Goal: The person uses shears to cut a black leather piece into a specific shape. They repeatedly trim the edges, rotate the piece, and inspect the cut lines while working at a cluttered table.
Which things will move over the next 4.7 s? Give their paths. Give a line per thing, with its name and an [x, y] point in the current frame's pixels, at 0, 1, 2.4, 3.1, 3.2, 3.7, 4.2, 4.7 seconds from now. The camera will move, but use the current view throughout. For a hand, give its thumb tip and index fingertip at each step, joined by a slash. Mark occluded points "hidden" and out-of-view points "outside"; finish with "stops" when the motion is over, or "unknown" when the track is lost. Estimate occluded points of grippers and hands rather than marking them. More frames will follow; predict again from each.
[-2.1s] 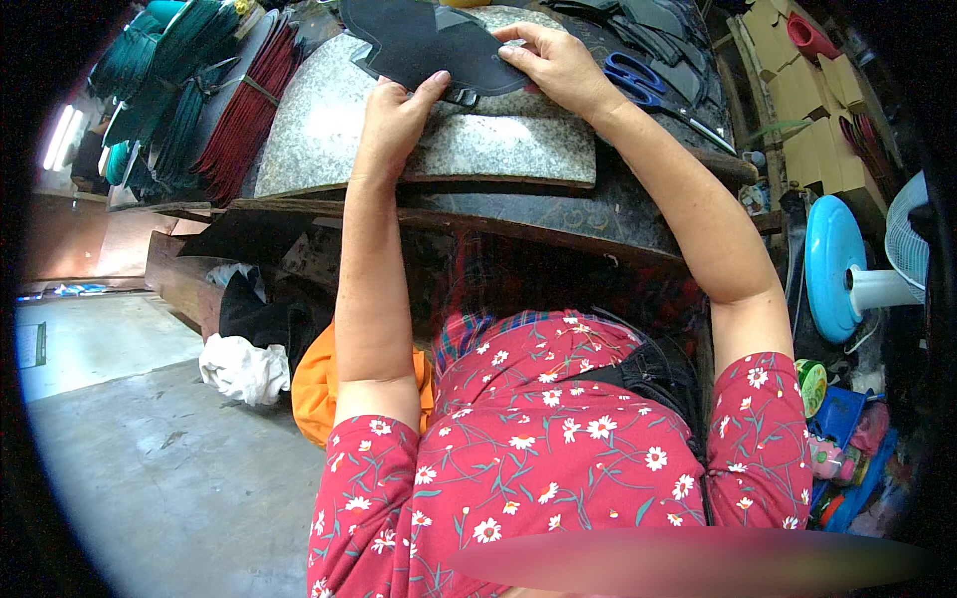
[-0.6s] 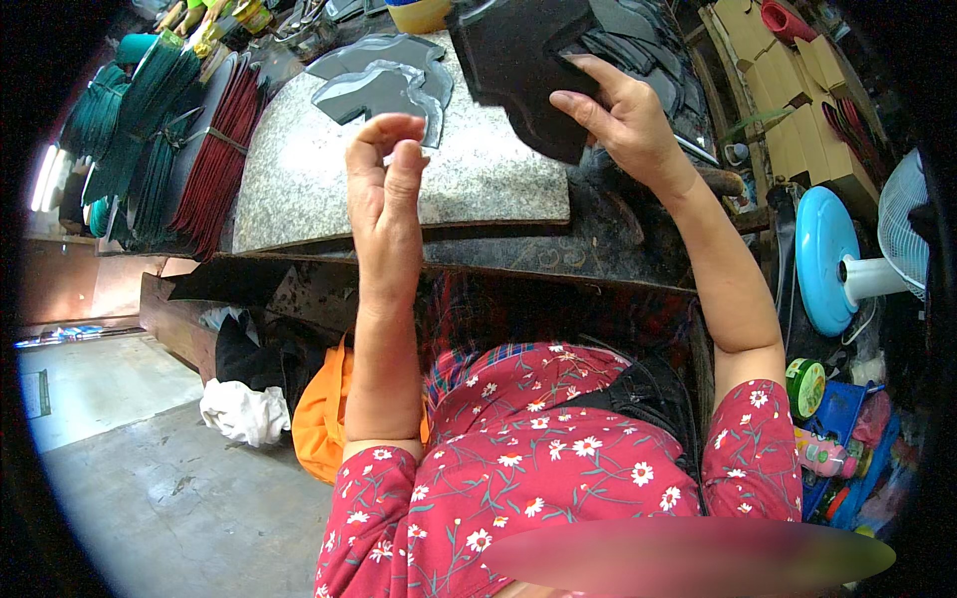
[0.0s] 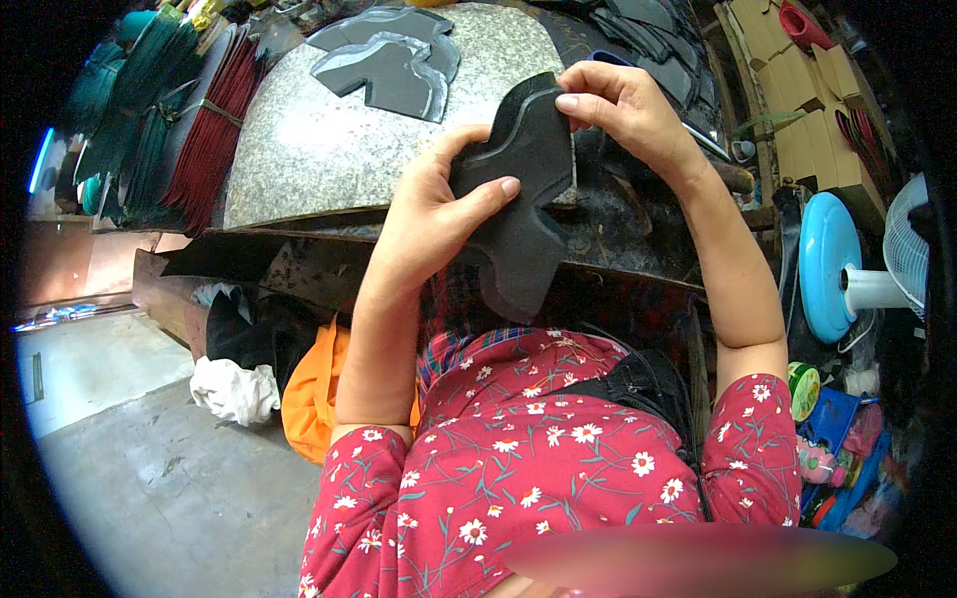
black leather piece: [519, 194] [526, 234] [524, 227] [536, 194] [542, 195] [547, 192] [521, 215] [518, 213]
blue-handled shears: [613, 61] [613, 61] [613, 61] [613, 61] [613, 61] [613, 61] [648, 114] [658, 71]
wooden-handled hammer: [643, 176] [643, 176] hidden [647, 161] [655, 142] [630, 41] stops
left hand: [516, 183]/[502, 138] [531, 170]/[525, 140] [533, 196]/[498, 145] [523, 175]/[537, 153] [522, 176]/[539, 156] [529, 180]/[539, 156] [533, 170]/[533, 123] [528, 154]/[522, 124]
right hand: [558, 95]/[559, 106] [561, 138]/[551, 121] [580, 141]/[569, 132] [680, 180]/[678, 140] [687, 156]/[685, 120] [645, 57]/[653, 36] [699, 176]/[706, 166] [680, 112]/[675, 97]

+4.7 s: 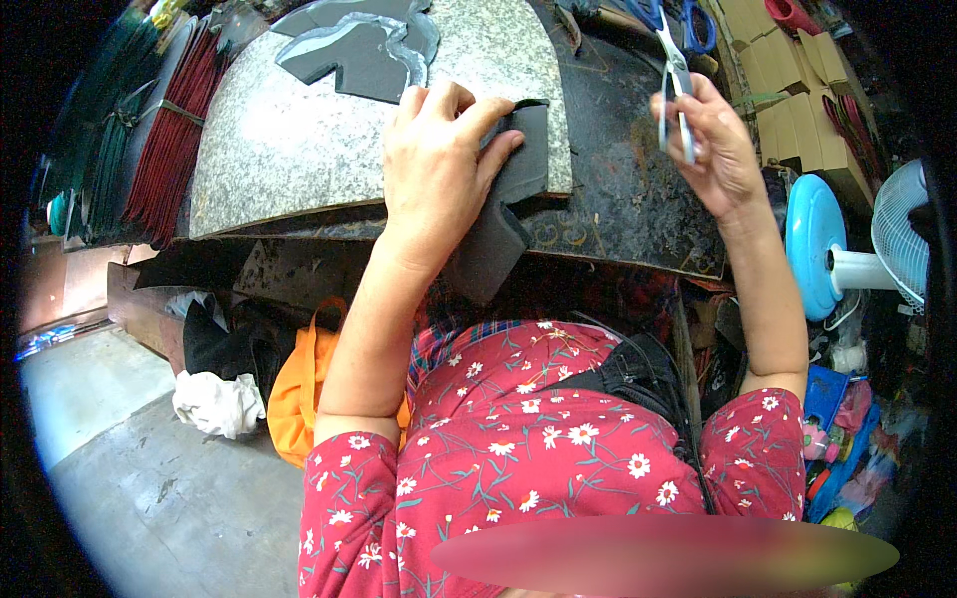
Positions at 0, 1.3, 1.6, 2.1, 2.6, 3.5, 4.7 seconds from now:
blue-handled shears: [676, 57] [661, 166] [646, 181] [633, 185] [653, 168] [634, 174] [623, 189]
left hand: [513, 139]/[506, 107] [517, 136]/[514, 104] [516, 134]/[515, 102] [515, 136]/[505, 96] [497, 144]/[496, 121] [494, 143]/[495, 119] [484, 144]/[475, 124]
right hand: [675, 96]/[667, 80] [588, 125]/[599, 121] [578, 132]/[581, 127] [564, 134]/[565, 133] [578, 129]/[575, 121] [561, 141]/[559, 136] [551, 150]/[549, 147]

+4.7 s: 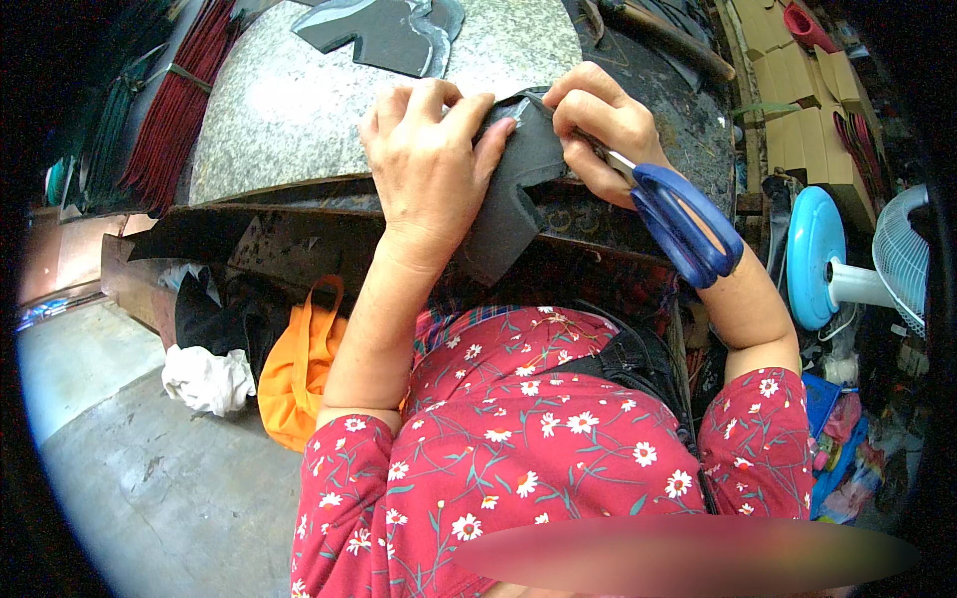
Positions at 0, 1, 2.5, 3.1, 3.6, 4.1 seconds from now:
black leather piece: [511, 185] [510, 186] [510, 191] [509, 194] [511, 178] [474, 126]
blue-handled shears: [640, 179] [641, 181] [652, 166] [652, 162] [668, 31] [638, 64]
left hand: [501, 125]/[494, 105] [501, 124]/[490, 112] [495, 128]/[495, 125] [493, 132]/[497, 122] [483, 129]/[484, 118] [490, 85]/[484, 52]
right hand: [568, 136]/[567, 133] [567, 142]/[569, 135] [571, 135]/[571, 125] [566, 138]/[566, 133] [662, 64]/[672, 61] [640, 52]/[617, 22]

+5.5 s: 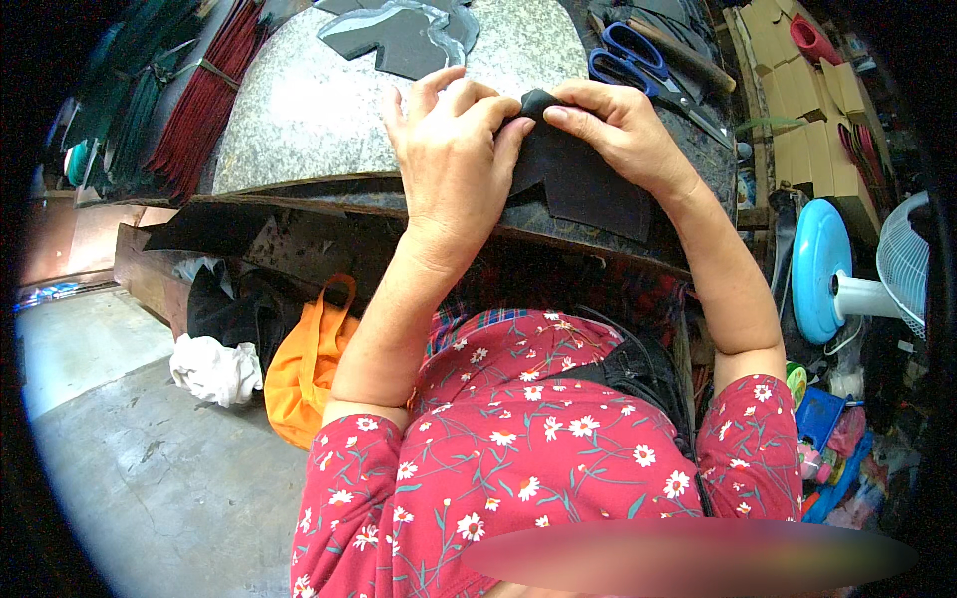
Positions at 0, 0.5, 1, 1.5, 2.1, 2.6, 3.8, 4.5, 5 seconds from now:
black leather piece: [565, 167] [563, 163] [563, 166] [559, 170] [557, 138] [528, 65] [516, 67] [578, 129] [578, 125]
left hand: [521, 122]/[513, 113] [520, 115]/[512, 111] [524, 109]/[517, 105] [528, 105]/[520, 96] [530, 87]/[516, 55] [521, 94]/[539, 99] [452, 83]/[438, 78] [480, 85]/[469, 59] [515, 135]/[517, 108]
right hand: [547, 119]/[533, 109] [543, 115]/[533, 108] [541, 114]/[527, 104] [541, 120]/[531, 107] [552, 127]/[544, 96] [557, 125]/[533, 73] [638, 34]/[591, 43] [566, 97]/[556, 104] [570, 103]/[559, 104]

